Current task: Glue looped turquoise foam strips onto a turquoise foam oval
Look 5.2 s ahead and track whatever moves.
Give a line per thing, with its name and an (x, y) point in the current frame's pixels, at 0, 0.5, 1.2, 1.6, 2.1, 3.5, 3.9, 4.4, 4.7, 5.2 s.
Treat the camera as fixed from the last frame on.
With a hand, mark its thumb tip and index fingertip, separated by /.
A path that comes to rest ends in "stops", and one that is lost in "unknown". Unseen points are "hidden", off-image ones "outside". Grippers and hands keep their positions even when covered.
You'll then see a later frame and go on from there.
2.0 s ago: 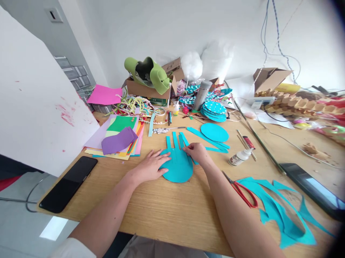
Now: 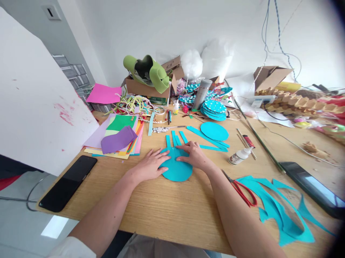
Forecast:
long turquoise foam strip: (185, 140) (185, 140) (185, 140) (185, 140) (185, 140) (191, 147) (192, 147) (187, 142) (160, 143) (156, 139)
left hand: (167, 169)/(171, 158) (167, 169)/(171, 158) (167, 169)/(171, 158) (167, 169)/(171, 159) (167, 169)/(171, 158) (163, 151)/(164, 143) (163, 152)/(165, 145) (163, 148)/(163, 145) (163, 148)/(162, 150) (159, 144)/(157, 149)
right hand: (177, 158)/(176, 146) (183, 157)/(180, 146) (184, 158)/(180, 148) (184, 157)/(180, 148) (183, 157)/(180, 148) (195, 153)/(197, 154) (196, 154)/(199, 157) (187, 143)/(189, 146) (171, 155)/(174, 158) (181, 143)/(184, 150)

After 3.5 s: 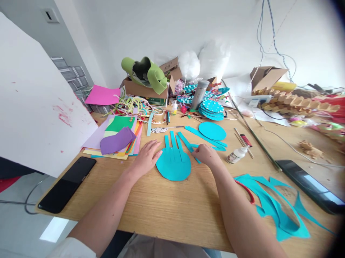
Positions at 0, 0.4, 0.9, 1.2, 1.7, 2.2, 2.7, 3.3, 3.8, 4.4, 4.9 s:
long turquoise foam strip: (189, 146) (189, 146) (183, 141) (158, 142) (153, 138) (159, 140) (159, 140) (160, 143) stops
left hand: (161, 151)/(162, 143) (162, 152)/(163, 145) (161, 148)/(162, 145) (161, 148)/(161, 150) (157, 145)/(155, 149) (161, 143)/(157, 147) (159, 143)/(157, 147) (158, 143)/(156, 143) (159, 160)/(161, 156) (161, 159)/(162, 158) (158, 165)/(163, 161)
right hand: (194, 152)/(196, 154) (195, 153)/(197, 156) (184, 143)/(187, 146) (169, 155)/(172, 157) (179, 143)/(182, 149) (190, 140)/(192, 147) stops

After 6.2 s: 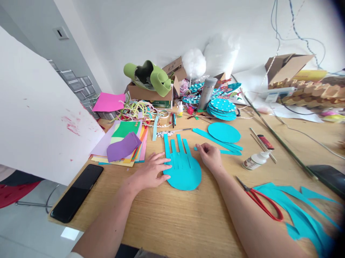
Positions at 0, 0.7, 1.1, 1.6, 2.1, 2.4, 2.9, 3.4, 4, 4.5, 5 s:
left hand: (169, 177)/(173, 169) (165, 161)/(170, 164) (167, 164)/(172, 167) (170, 167)/(176, 166) (174, 172)/(180, 169) (175, 173)/(180, 170) stops
right hand: (196, 144)/(199, 153) (191, 157)/(193, 151) (191, 161)/(190, 148) (191, 163)/(189, 148) (189, 161)/(188, 147) (183, 163)/(188, 141) stops

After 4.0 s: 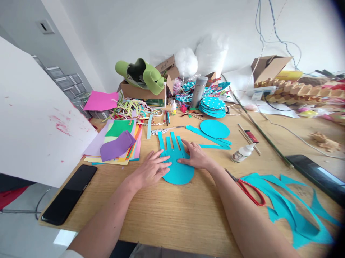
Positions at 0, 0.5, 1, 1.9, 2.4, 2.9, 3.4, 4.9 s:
right hand: (178, 161)/(181, 139) (178, 161)/(181, 139) (178, 161)/(181, 139) (182, 155)/(182, 139) (185, 160)/(182, 140) (185, 159)/(182, 140) (185, 161)/(182, 140) (184, 156)/(183, 141)

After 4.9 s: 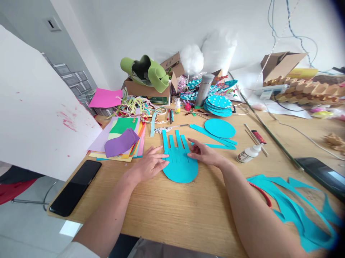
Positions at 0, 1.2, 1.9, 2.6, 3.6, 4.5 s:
slim gray pen: (181, 125) (181, 125) (181, 125) (181, 125) (184, 120) (189, 162)
left hand: (168, 163)/(171, 165) (167, 162)/(172, 164) (165, 157)/(170, 159) (162, 154)/(166, 157) (158, 149)/(161, 154) (163, 158)/(164, 168)
right hand: (188, 154)/(186, 139) (188, 154)/(186, 139) (188, 154)/(187, 139) (188, 152)/(187, 140) (184, 124)/(181, 123) (178, 161)/(181, 162)

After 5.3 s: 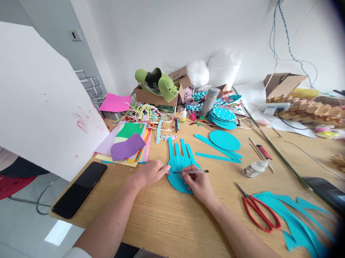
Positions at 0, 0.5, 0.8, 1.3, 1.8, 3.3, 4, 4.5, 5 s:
slim gray pen: (192, 172) (193, 172) (199, 170) (200, 170) (206, 169) (217, 165) stops
right hand: (182, 171)/(182, 173) (182, 172)/(182, 174) (188, 171)/(189, 173) (191, 171)/(190, 173) (195, 170)/(196, 170) (209, 166)/(210, 169) (208, 167)/(210, 170) (209, 167)/(210, 170) (210, 166)/(213, 170)

